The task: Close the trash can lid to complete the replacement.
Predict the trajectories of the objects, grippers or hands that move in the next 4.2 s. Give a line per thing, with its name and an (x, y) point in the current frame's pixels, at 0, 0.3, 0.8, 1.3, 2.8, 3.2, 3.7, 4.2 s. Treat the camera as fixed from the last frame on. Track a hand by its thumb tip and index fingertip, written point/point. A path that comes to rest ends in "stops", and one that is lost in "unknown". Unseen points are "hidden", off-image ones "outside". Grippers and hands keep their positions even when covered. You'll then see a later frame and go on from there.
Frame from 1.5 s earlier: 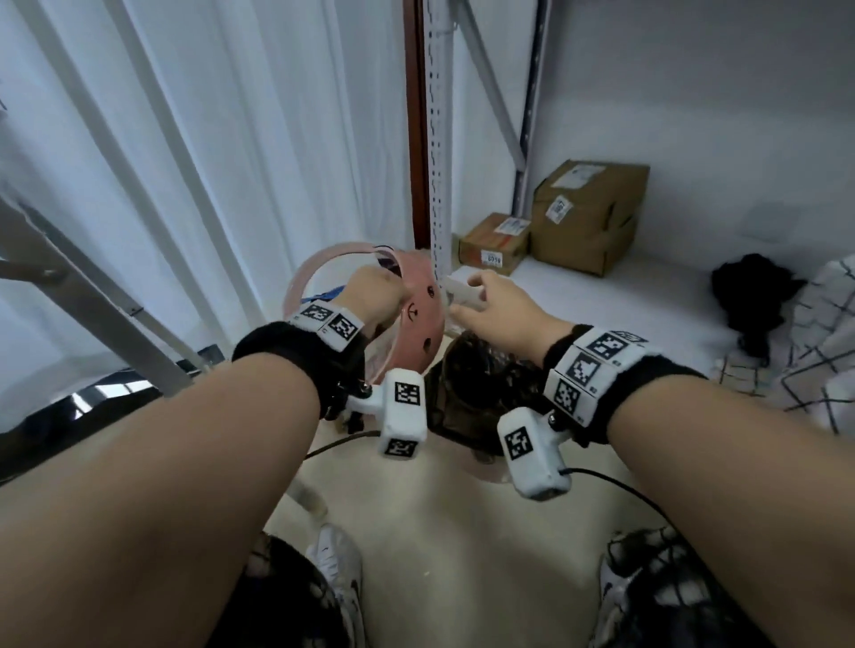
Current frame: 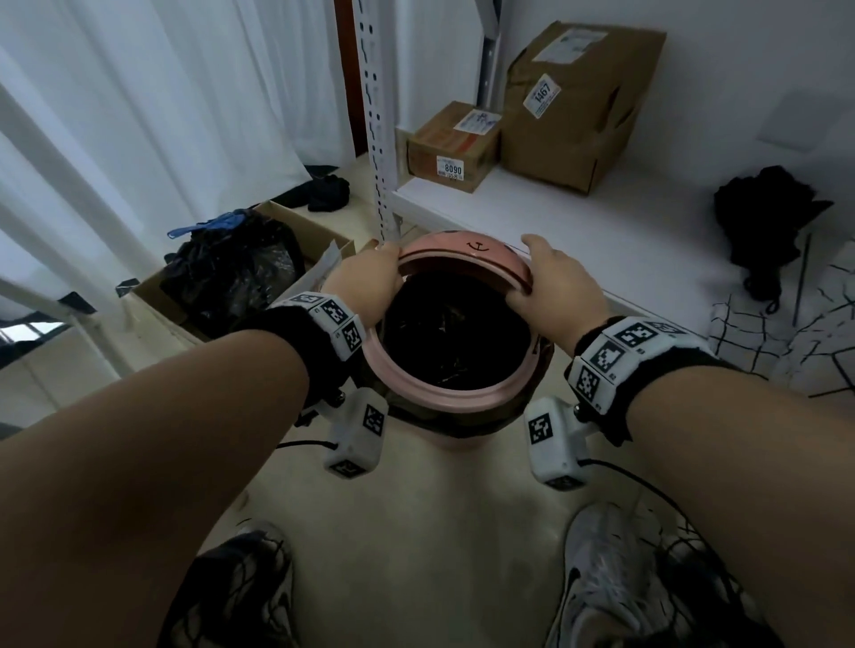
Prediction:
pink bear-face trash can lid: (454, 318) (464, 324) (437, 308) (437, 312) (444, 301) (443, 300) (442, 299) (435, 300)
left hand: (398, 267)/(395, 255) (405, 268)/(397, 268) (365, 291)/(366, 307) (370, 309)/(366, 292) (375, 296)/(380, 287) (376, 298)/(363, 298) (406, 250)/(421, 214) (386, 250)/(402, 230)
right hand: (508, 290)/(522, 242) (524, 328)/(536, 313) (507, 303)/(512, 294) (497, 320)/(504, 273) (491, 335)/(520, 293) (493, 329)/(523, 290) (466, 265)/(452, 218) (430, 235)/(439, 266)

